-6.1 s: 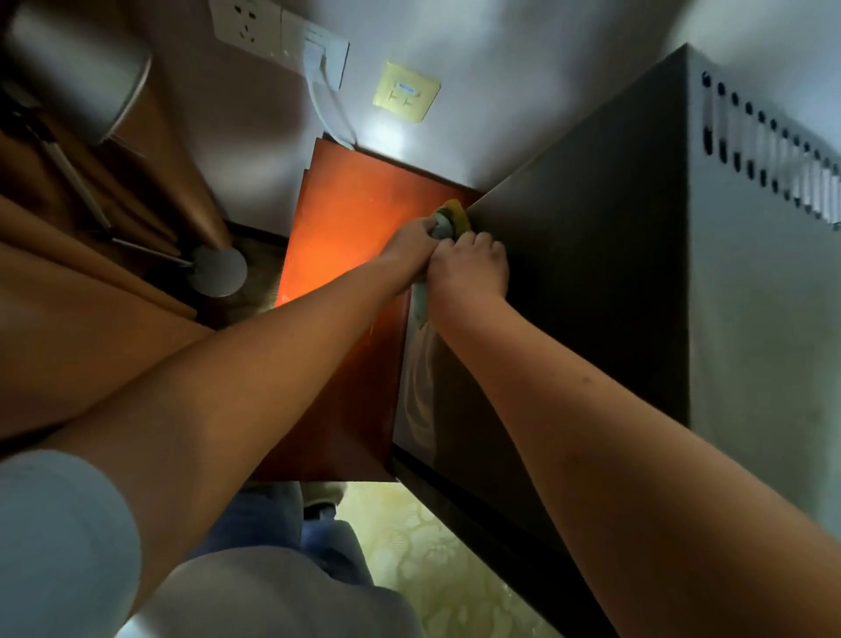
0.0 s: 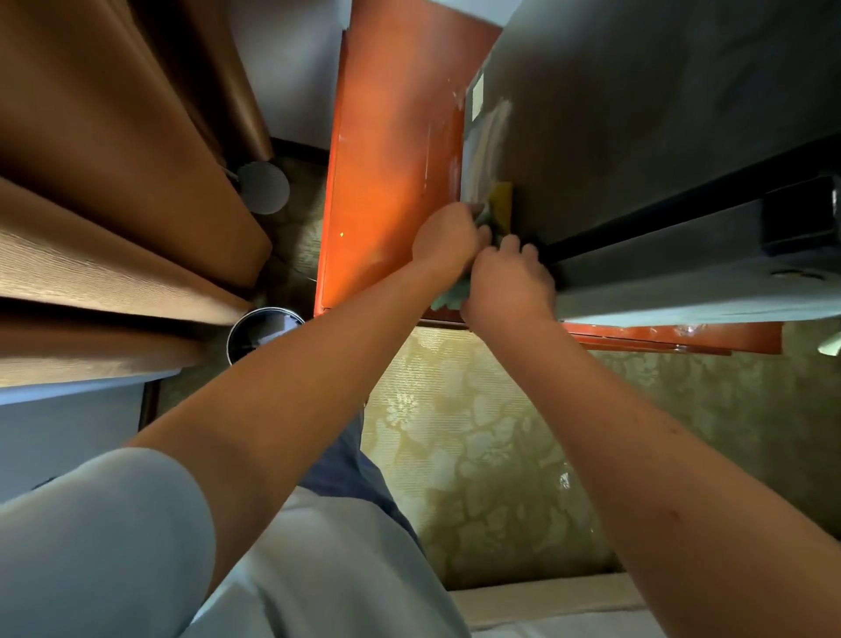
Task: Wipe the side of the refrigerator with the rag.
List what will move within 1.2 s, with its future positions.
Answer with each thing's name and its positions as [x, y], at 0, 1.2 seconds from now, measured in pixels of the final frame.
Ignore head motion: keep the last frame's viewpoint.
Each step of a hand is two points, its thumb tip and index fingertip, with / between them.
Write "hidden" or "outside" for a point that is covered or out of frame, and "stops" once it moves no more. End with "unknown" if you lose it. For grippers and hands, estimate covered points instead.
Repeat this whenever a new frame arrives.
green and yellow rag: [486, 230] [456, 259]
left hand: [485, 227]/[482, 226] [455, 251]/[454, 256]
right hand: [475, 292]/[491, 255] [454, 290]/[462, 270]

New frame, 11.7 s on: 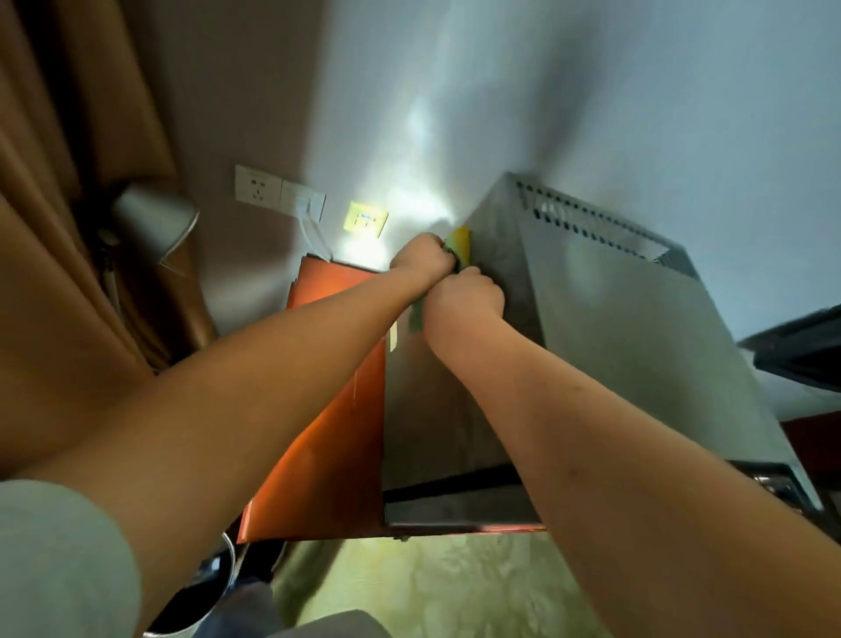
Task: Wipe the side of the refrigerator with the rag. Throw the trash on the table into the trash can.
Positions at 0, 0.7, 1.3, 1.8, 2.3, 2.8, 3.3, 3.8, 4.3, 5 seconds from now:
green and yellow rag: [451, 257] [580, 431] [814, 440] [739, 366] [758, 385] [758, 385] [758, 385] [758, 385] [758, 385] hidden
left hand: [446, 257]/[444, 263] [611, 358]/[601, 362] outside/[771, 290] [774, 316]/[743, 323] outside/[809, 343] [834, 389]/[834, 395] [741, 440]/[724, 451] [655, 488]/[656, 500] [625, 492]/[628, 504] [602, 455]/[582, 448]
right hand: [449, 294]/[457, 279] [631, 530]/[637, 451] outside [824, 395]/[791, 384] [813, 376]/[784, 375] [780, 417]/[768, 418] [739, 461]/[723, 466] [672, 499]/[663, 503] [635, 502]/[630, 506] [613, 447]/[611, 446]

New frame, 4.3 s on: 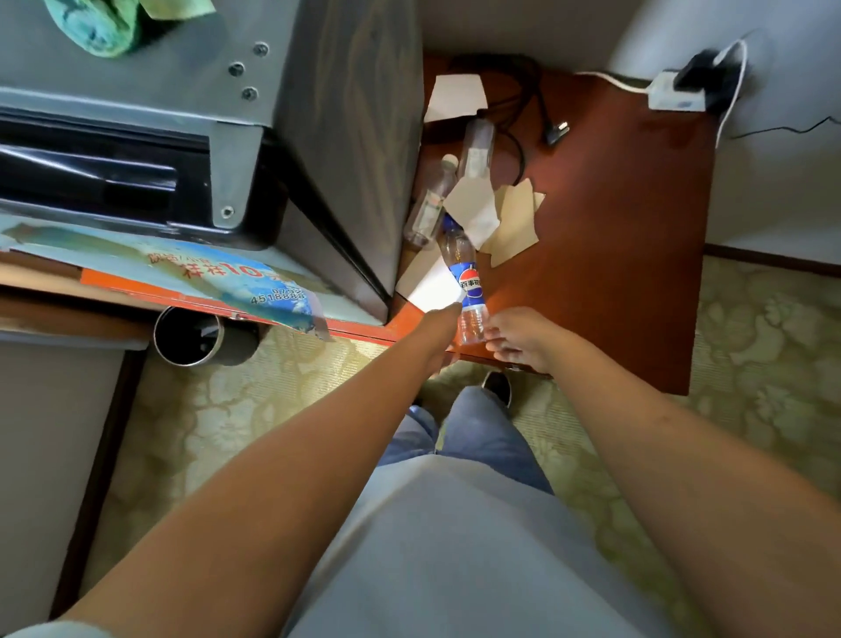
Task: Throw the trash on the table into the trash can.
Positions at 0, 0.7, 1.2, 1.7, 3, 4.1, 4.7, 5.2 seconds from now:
torn white paper scrap: [472, 208] [472, 208] [483, 194] [485, 193] hidden hidden hidden hidden
torn brown cardboard scrap: [514, 222] [514, 222] [514, 222] [514, 222] [512, 204] [433, 337] [262, 482] [131, 477]
torn white paper scrap: hidden hidden hidden hidden [542, 219] [462, 315] [260, 470] [138, 456]
left hand: [463, 305]/[469, 322] [471, 259]/[452, 250] [478, 227]/[464, 213] [478, 221]/[471, 215] [516, 244]/[518, 233] [425, 358]/[412, 336] [256, 509]/[247, 487] [133, 518]/[130, 495]
right hand: [485, 323]/[484, 328] [512, 254]/[511, 253] [487, 215]/[492, 198] [487, 207]/[494, 197] [548, 230]/[538, 222] [470, 314]/[470, 303] [276, 460]/[268, 445] [163, 456]/[168, 441]

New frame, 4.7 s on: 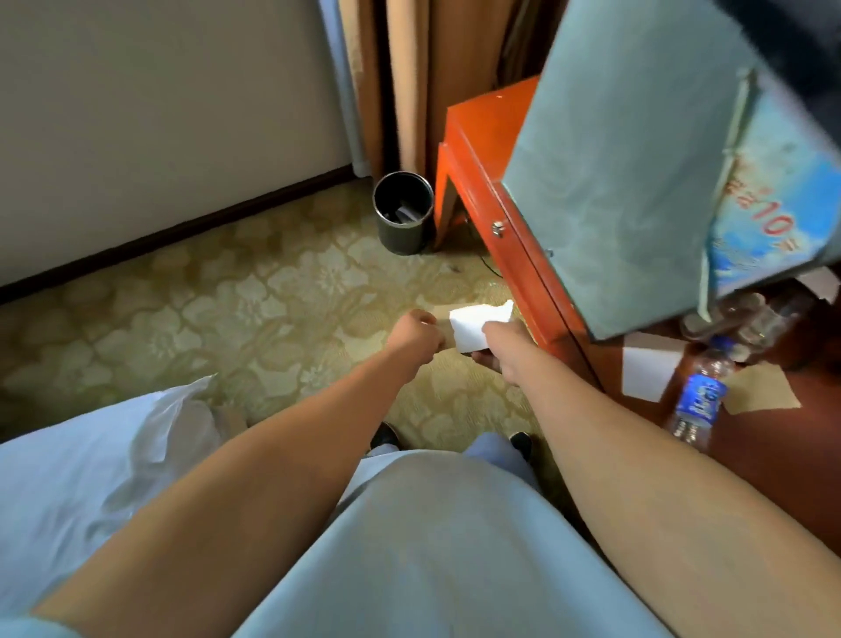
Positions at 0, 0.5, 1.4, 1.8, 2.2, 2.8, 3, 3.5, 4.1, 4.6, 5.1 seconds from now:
torn brown cardboard scrap: [444, 333] [343, 192] [344, 101] hidden hidden hidden hidden hidden hidden hidden hidden
torn white paper scrap: [477, 325] [404, 231] [383, 161] [388, 155] [388, 155] hidden hidden hidden hidden hidden hidden
left hand: [432, 342]/[434, 324] [355, 258]/[357, 244] [356, 171]/[359, 166] [376, 181]/[375, 175] [369, 163]/[370, 164] [384, 126]/[390, 120] [392, 157]/[394, 150] [484, 254]/[492, 250] [671, 430]/[681, 435] [675, 419]/[685, 387] [628, 430]/[661, 398]
right hand: [487, 332]/[485, 318] [411, 248]/[415, 244] [396, 177]/[395, 179] [398, 186]/[397, 190] [393, 161]/[392, 163] [401, 125]/[393, 130] [410, 157]/[404, 159] [499, 263]/[489, 260] [724, 458]/[715, 455] [747, 467]/[733, 462] [732, 440]/[720, 438]

